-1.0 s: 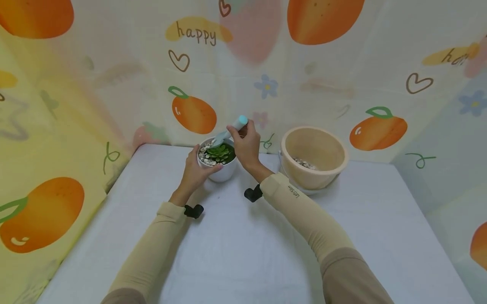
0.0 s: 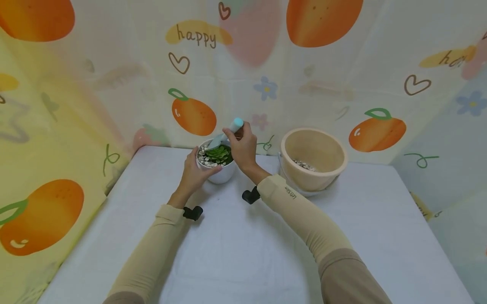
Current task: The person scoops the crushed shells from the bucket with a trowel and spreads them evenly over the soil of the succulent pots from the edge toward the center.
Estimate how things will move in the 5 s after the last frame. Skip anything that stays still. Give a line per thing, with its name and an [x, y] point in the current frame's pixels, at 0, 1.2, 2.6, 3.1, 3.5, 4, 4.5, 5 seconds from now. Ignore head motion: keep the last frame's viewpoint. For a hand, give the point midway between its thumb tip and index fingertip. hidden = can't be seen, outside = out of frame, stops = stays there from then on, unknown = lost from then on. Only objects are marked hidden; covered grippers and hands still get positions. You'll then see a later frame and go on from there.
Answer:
light blue trowel: [225, 136] [225, 136] [240, 135] [245, 135] [254, 134] [271, 130] [286, 127] [307, 125]
left hand: [205, 156] [205, 155] [204, 155] [204, 156] [204, 156] [204, 155] [205, 150] [218, 145]
right hand: [224, 127] [224, 128] [245, 125] [252, 125] [262, 124] [280, 121] [296, 118] [319, 115]

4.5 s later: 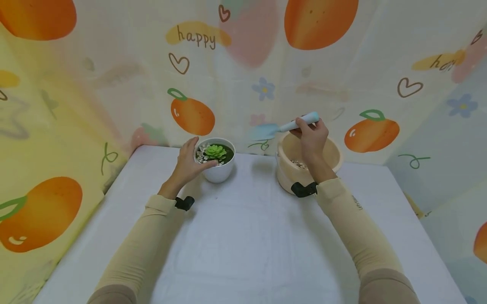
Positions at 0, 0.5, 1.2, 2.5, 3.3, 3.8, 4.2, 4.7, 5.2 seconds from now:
light blue trowel: [284, 127] [304, 125] [320, 128] [316, 147] [310, 152] [307, 154] stops
left hand: [204, 149] [216, 144] [239, 139] [278, 153] [283, 154] stops
right hand: [294, 118] [316, 115] [330, 114] [313, 136] [304, 144] stops

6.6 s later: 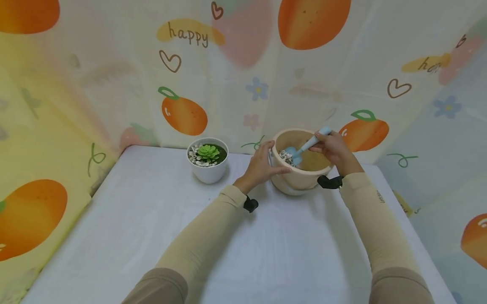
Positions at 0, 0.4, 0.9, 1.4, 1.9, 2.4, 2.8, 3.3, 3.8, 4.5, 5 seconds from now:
light blue trowel: [303, 149] [304, 147] [310, 143] [314, 143] [313, 143] [314, 142] [313, 140] [306, 137] [298, 134] [279, 131] [264, 131]
left hand: [277, 155] [277, 155] [277, 155] [276, 155] [275, 155] [275, 155] [274, 154] [265, 150] [250, 145] [226, 142] [210, 142]
right hand: [310, 135] [312, 133] [324, 130] [328, 131] [329, 131] [330, 130] [330, 128] [323, 126] [316, 123] [296, 121] [280, 122]

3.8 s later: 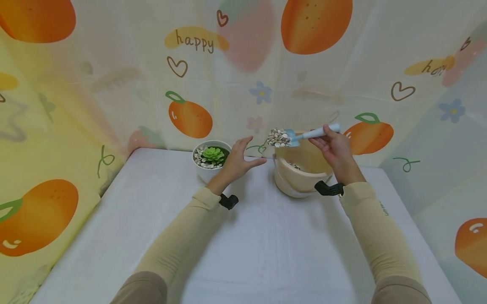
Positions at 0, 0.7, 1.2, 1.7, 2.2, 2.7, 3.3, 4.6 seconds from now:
light blue trowel: [301, 136] [282, 134] [268, 133] [252, 133] [240, 137] [236, 143] stops
left hand: [254, 148] [231, 144] [215, 144] [204, 144] [199, 149] [200, 155] stops
right hand: [319, 125] [299, 124] [284, 124] [266, 124] [252, 128] [247, 133] [248, 136] [245, 138]

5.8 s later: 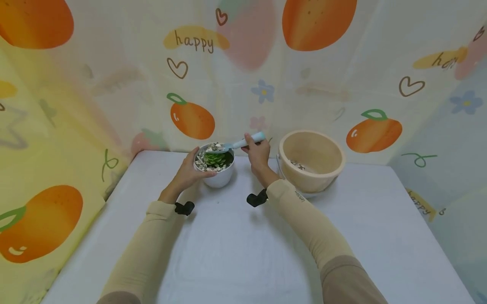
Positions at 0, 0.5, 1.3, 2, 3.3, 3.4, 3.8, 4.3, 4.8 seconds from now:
light blue trowel: [234, 145] [232, 145] [230, 144] [227, 147] stops
right hand: [242, 135] [241, 136] [235, 137] [228, 138] [225, 138] stops

